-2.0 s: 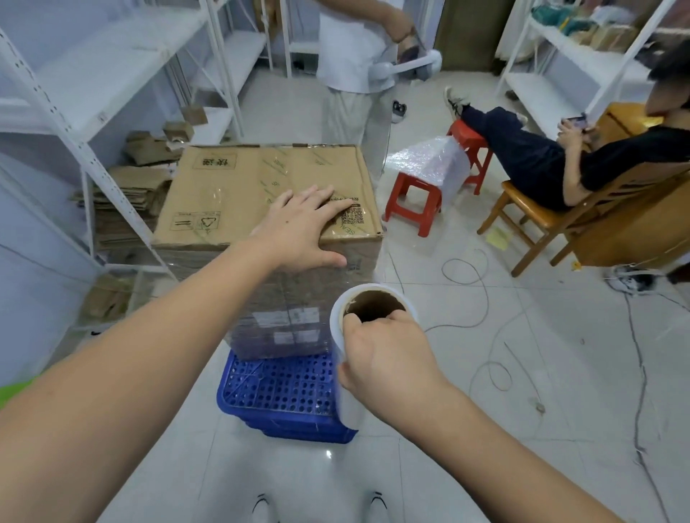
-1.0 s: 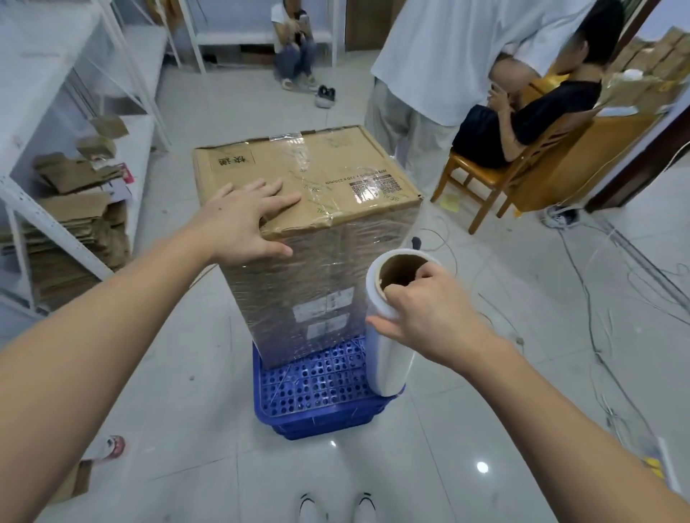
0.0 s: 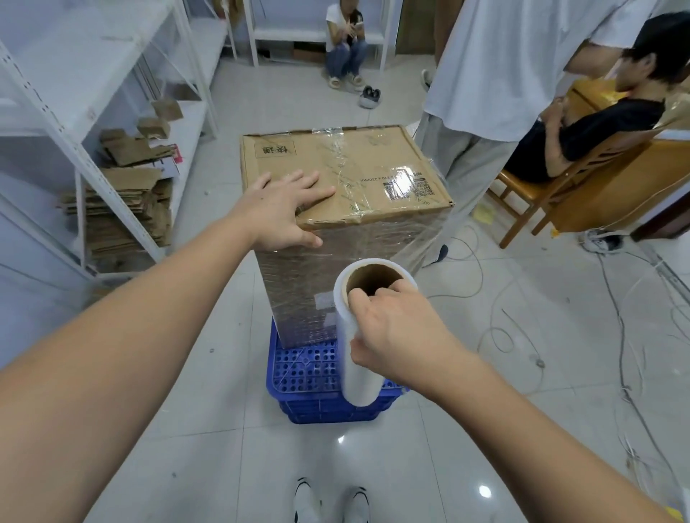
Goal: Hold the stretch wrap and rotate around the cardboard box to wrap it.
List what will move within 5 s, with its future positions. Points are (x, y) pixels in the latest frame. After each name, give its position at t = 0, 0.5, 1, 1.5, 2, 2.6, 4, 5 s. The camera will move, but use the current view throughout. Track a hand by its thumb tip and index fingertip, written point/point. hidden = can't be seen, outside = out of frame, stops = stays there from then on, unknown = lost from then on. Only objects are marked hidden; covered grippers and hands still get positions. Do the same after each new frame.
stretch wrap roll: (367, 327) (386, 329) (344, 314) (297, 317) (294, 316) (302, 318) (218, 297) (219, 276)
large cardboard box: (340, 230) (344, 231) (325, 224) (315, 223) (310, 223) (296, 219) (292, 212) (286, 202)
left hand: (324, 240)/(335, 181) (331, 243)/(339, 185) (335, 239)/(339, 182) (334, 238)/(338, 183) (334, 241)/(338, 194) (260, 266)/(319, 207) (294, 265)/(334, 221) (255, 205)/(311, 177)
right hand: (357, 331)/(370, 319) (359, 303)/(392, 310) (316, 293)/(350, 303) (288, 330)/(310, 324) (259, 285)/(297, 302) (270, 290)/(305, 306) (214, 308)/(220, 299) (223, 258)/(221, 277)

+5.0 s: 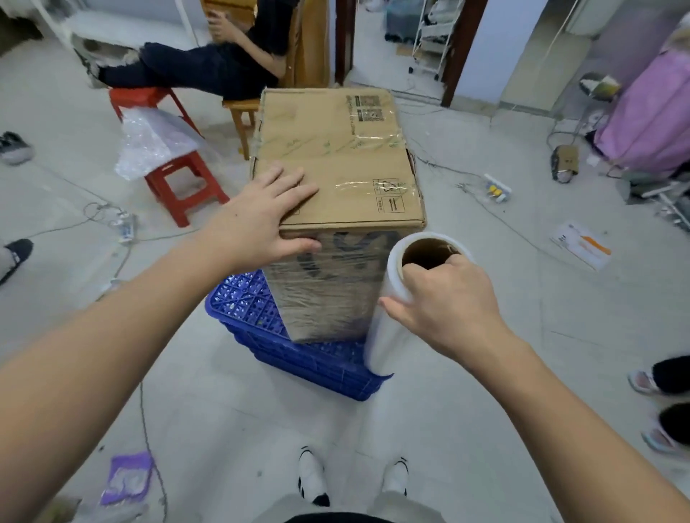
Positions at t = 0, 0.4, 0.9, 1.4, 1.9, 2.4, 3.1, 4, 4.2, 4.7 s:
stretch wrap roll: (410, 300) (390, 329) (408, 334) (397, 318) (373, 304) (346, 321) (336, 336) (347, 331) (338, 325) (325, 325)
large cardboard box: (334, 213) (358, 217) (358, 227) (342, 221) (318, 206) (321, 210) (329, 219) (320, 219) (309, 209) (302, 202)
left hand: (321, 244)/(314, 179) (361, 245)/(347, 181) (358, 253)/(339, 189) (343, 270)/(352, 210) (294, 284)/(346, 211) (310, 281)/(356, 204) (320, 288)/(361, 210) (317, 289)/(358, 212) (310, 291)/(354, 215) (298, 261)/(357, 202)
right hand: (379, 295)/(420, 294) (374, 361)/(400, 339) (388, 331)/(407, 317) (358, 285)/(401, 295) (347, 278)/(383, 294) (338, 313)/(370, 327) (324, 337)/(353, 343) (324, 299)/(360, 321) (317, 295)/(354, 319) (317, 300)/(329, 335)

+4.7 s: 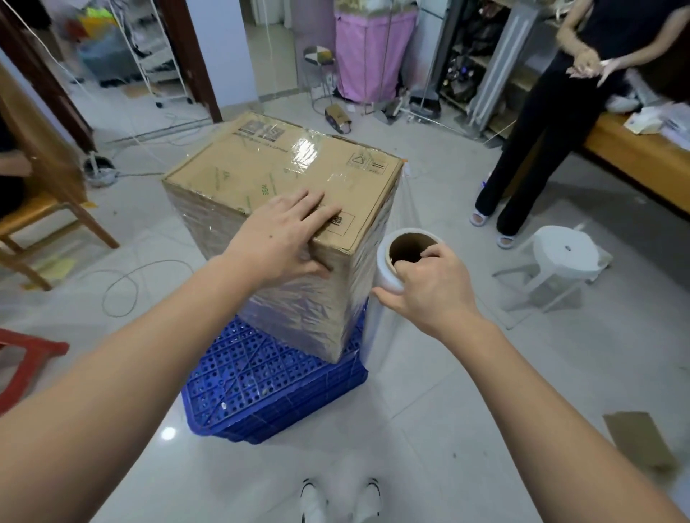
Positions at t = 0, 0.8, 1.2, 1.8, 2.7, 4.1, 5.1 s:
stretch wrap roll: (399, 291) (367, 326) (350, 338) (276, 322) (273, 312) (263, 325) (225, 290)
large cardboard box: (293, 229) (298, 229) (295, 231) (257, 223) (255, 217) (265, 224) (233, 208)
left hand: (332, 272)/(336, 199) (341, 266)/(340, 197) (338, 267)/(338, 202) (290, 259)/(316, 205) (296, 250)/(320, 202) (303, 251)/(326, 199) (215, 219)/(255, 178)
right hand: (371, 285)/(412, 291) (382, 351)/(397, 336) (359, 362)/(370, 345) (277, 343)/(290, 330) (271, 321)/(279, 319) (257, 323)/(273, 328) (220, 262)/(233, 292)

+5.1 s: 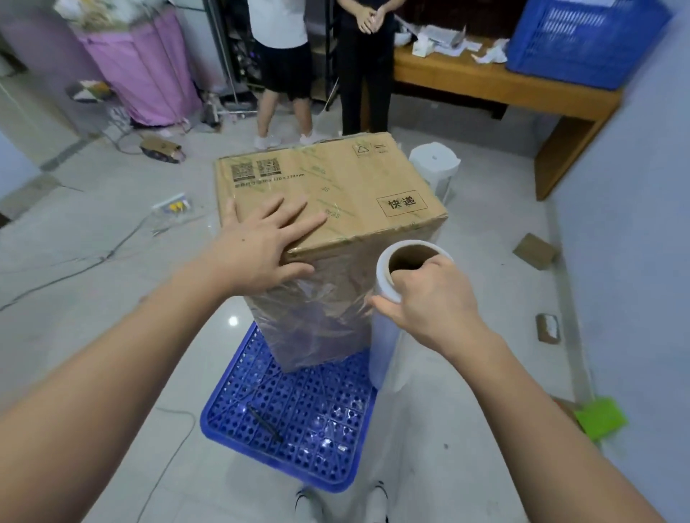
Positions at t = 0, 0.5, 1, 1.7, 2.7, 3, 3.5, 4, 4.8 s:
stretch wrap roll: (401, 307) (372, 336) (354, 346) (329, 333) (315, 392) (301, 398) (261, 386) (258, 395) (237, 423)
large cardboard box: (326, 246) (332, 247) (328, 254) (286, 245) (294, 277) (288, 276) (277, 264) (278, 262) (273, 274)
left hand: (318, 266)/(326, 207) (327, 267)/(332, 212) (320, 279)/(318, 222) (244, 300)/(290, 232) (265, 340)/(307, 266) (266, 343)/(309, 269) (266, 341)/(303, 282) (268, 342)/(305, 275) (266, 353)/(307, 280)
right hand: (367, 293)/(413, 302) (367, 360)/(405, 346) (311, 365)/(356, 348) (315, 311)/(349, 330) (276, 381)/(317, 390) (283, 389)/(305, 409) (257, 411)/(275, 413) (252, 393)/(262, 420) (221, 435)/(249, 441)

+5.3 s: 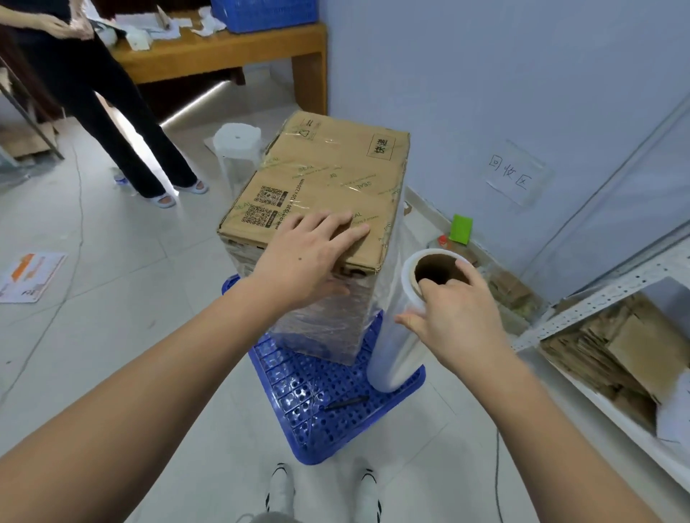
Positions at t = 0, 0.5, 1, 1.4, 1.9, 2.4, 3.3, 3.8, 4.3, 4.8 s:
stretch wrap roll: (417, 318) (403, 316) (367, 353) (325, 377) (305, 381) (284, 358) (198, 341) (208, 350) (222, 335) (193, 304)
large cardboard box: (320, 234) (308, 225) (311, 232) (310, 238) (309, 240) (284, 228) (284, 227) (289, 233) (264, 217) (271, 205)
left hand: (354, 289)/(365, 219) (354, 276)/(365, 211) (357, 280)/(370, 215) (356, 285)/(368, 219) (350, 296)/(369, 221) (250, 275)/(303, 219) (271, 256)/(305, 218) (273, 259)/(305, 220) (237, 262)/(283, 228) (244, 261)/(298, 224)
right hand: (396, 310)/(431, 311) (390, 307)/(435, 318) (362, 365)/(401, 366) (333, 410)/(358, 398) (312, 420)/(312, 410) (276, 378)/(273, 375) (181, 347)/(206, 364) (195, 363)/(208, 369) (211, 300)/(241, 327) (173, 318)/(179, 323)

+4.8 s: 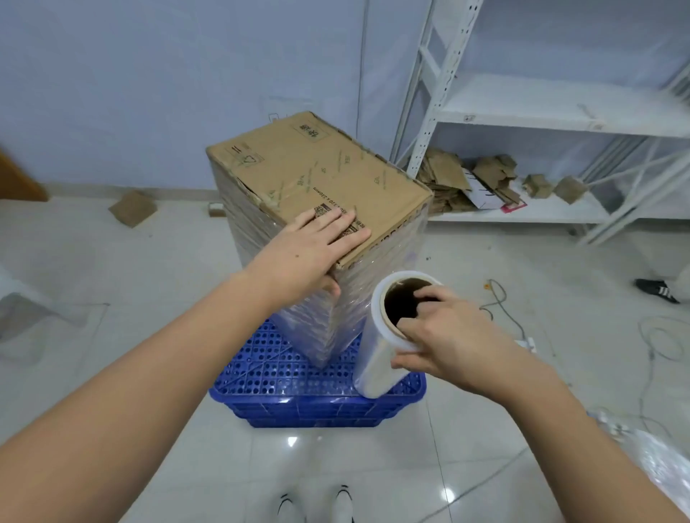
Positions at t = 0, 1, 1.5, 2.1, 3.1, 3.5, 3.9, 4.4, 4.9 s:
stretch wrap roll: (396, 333) (391, 370) (385, 354) (312, 340) (294, 339) (246, 324) (195, 299) (203, 293) (204, 287)
large cardboard box: (320, 232) (327, 246) (313, 240) (289, 223) (289, 227) (286, 218) (271, 206) (268, 208) (275, 212)
left hand: (344, 292)/(367, 221) (355, 299)/(375, 231) (314, 273)/(327, 206) (310, 256)/(325, 206) (312, 258)/(328, 206) (316, 255)/(337, 200) (288, 249)/(317, 205) (283, 249)/(319, 202) (223, 204)/(275, 154)
right hand: (388, 364)/(418, 346) (352, 373)/(394, 370) (340, 339)/(395, 342) (295, 348)/(324, 350) (254, 320)/(297, 334) (211, 322)/(242, 332) (169, 303)/(194, 314) (169, 287)/(187, 297) (188, 268)/(199, 285)

